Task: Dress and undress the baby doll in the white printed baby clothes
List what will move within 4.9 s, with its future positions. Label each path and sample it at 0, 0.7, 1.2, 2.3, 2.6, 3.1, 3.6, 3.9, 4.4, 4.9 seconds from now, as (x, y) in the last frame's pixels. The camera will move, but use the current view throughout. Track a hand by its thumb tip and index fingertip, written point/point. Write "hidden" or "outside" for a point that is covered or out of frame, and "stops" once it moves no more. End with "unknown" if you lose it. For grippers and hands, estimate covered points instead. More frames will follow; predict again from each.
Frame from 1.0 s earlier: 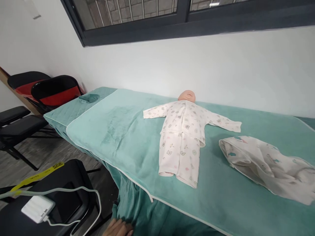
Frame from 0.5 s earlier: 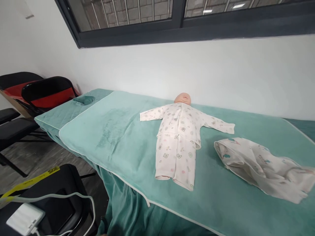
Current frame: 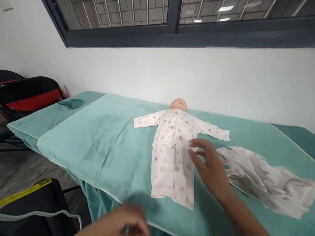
right hand: (192, 151)/(191, 144) (185, 113)/(181, 112) (178, 112)/(179, 114) (181, 113)/(179, 113) (181, 111)/(181, 112) (185, 109)/(185, 111) stops

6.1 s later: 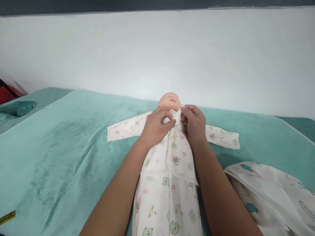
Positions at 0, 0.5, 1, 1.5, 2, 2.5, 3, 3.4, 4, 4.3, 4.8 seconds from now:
left hand: (174, 121)/(174, 123) (173, 120)/(176, 120) (173, 136)/(178, 139) (176, 138)/(176, 141) (175, 137)/(170, 139) (173, 135)/(172, 137) (177, 139)/(173, 141) (175, 142)/(173, 141) (177, 140)/(170, 140) (175, 139)/(171, 139) (174, 138)/(171, 138)
right hand: (181, 108)/(183, 112) (184, 107)/(185, 111) (182, 107)/(184, 111) (182, 107)/(184, 111) (185, 106)/(187, 109) (175, 109)/(177, 126) (186, 103)/(188, 124) (190, 101)/(191, 124) (183, 103)/(188, 124) (175, 121)/(178, 130) (174, 132)/(182, 140)

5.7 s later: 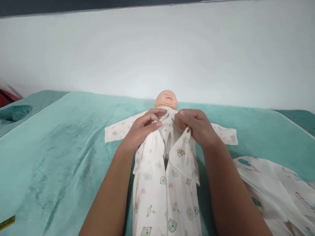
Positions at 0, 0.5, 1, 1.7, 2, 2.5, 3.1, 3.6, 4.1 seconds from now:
white printed baby shirt: (177, 144) (182, 143) (184, 142) (198, 142) (200, 143) (199, 145) (202, 147) (202, 158) (203, 147)
left hand: (162, 122)/(157, 129) (133, 112)/(127, 120) (120, 115)/(113, 115) (120, 124)/(123, 112) (123, 128)/(127, 116) (116, 129)/(124, 116) (127, 118)/(131, 110) (140, 115)/(142, 114) (132, 117)/(135, 119)
right hand: (179, 112)/(190, 127) (178, 108)/(184, 118) (180, 115)/(186, 123) (206, 129)/(210, 123) (218, 138)/(211, 124) (203, 131)/(199, 129) (210, 138)/(215, 145) (190, 126)/(185, 117) (206, 123)/(199, 118)

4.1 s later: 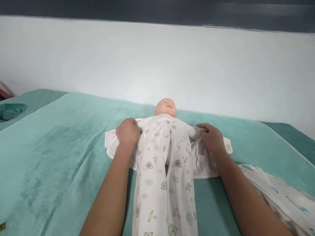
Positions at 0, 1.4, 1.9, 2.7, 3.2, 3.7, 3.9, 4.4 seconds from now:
baby doll: (165, 143) (180, 147) (168, 147) (172, 147) (164, 141) (150, 139) (154, 140) (158, 143)
white printed baby shirt: (201, 154) (145, 145) (137, 149) (197, 155) (198, 154) (190, 149) (190, 151) (194, 161)
white printed baby pants: (165, 182) (165, 182) (165, 182) (165, 182) (165, 182) (165, 182) (165, 182) (158, 185)
left hand: (134, 122)/(136, 125) (130, 124)/(133, 122) (128, 128)/(132, 118) (191, 135)/(188, 135) (192, 137)/(191, 133) (173, 119)/(177, 117) (181, 126)/(184, 122) (159, 133)/(149, 122)
right hand: (203, 132)/(197, 126) (159, 118)/(158, 116) (165, 117)/(160, 112) (199, 132)/(197, 125) (200, 131)/(198, 123) (213, 132)/(214, 125) (221, 128)/(222, 124) (172, 135)/(171, 127)

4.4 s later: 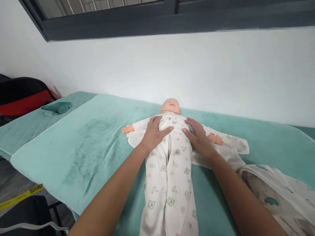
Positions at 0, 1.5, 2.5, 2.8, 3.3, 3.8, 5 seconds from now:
white printed baby pants: (169, 169) (166, 203) (166, 216) (166, 220) (170, 222) outside hidden
left hand: (171, 127)/(164, 118) (156, 159)/(152, 153) (157, 190)/(147, 185) (145, 216)/(155, 187) outside/(163, 201) outside/(157, 229) unknown
right hand: (183, 130)/(183, 123) (182, 168)/(186, 163) (182, 182)/(196, 192) (181, 235)/(187, 198) outside/(187, 214) outside unknown

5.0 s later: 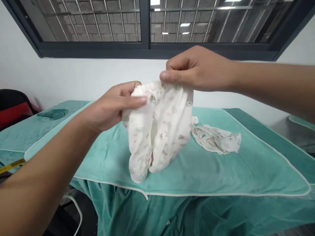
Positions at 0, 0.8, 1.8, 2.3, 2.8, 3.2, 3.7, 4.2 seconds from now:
baby doll: (156, 119) (156, 119) (156, 119) (155, 118) (145, 109) (119, 110) (117, 113) (117, 113)
white printed baby shirt: (177, 125) (177, 125) (177, 125) (177, 125) (177, 125) (177, 125) (177, 125) (170, 127)
white printed baby pants: (157, 125) (158, 103) (137, 141) (130, 137) (130, 137) (130, 137) (130, 137) (151, 132)
left hand: (148, 95)/(145, 103) (137, 66)/(130, 65) (130, 129)/(125, 128) (149, 129)/(148, 127) (140, 110)/(141, 112) (112, 110)/(116, 112) (115, 127)/(120, 120) (154, 127)/(157, 120)
right hand: (162, 78)/(177, 88) (165, 37)/(174, 56) (138, 122)/(140, 121) (157, 106)/(163, 106) (146, 100)/(149, 102) (123, 99)/(125, 99) (152, 109)/(158, 113) (166, 128)/(165, 129)

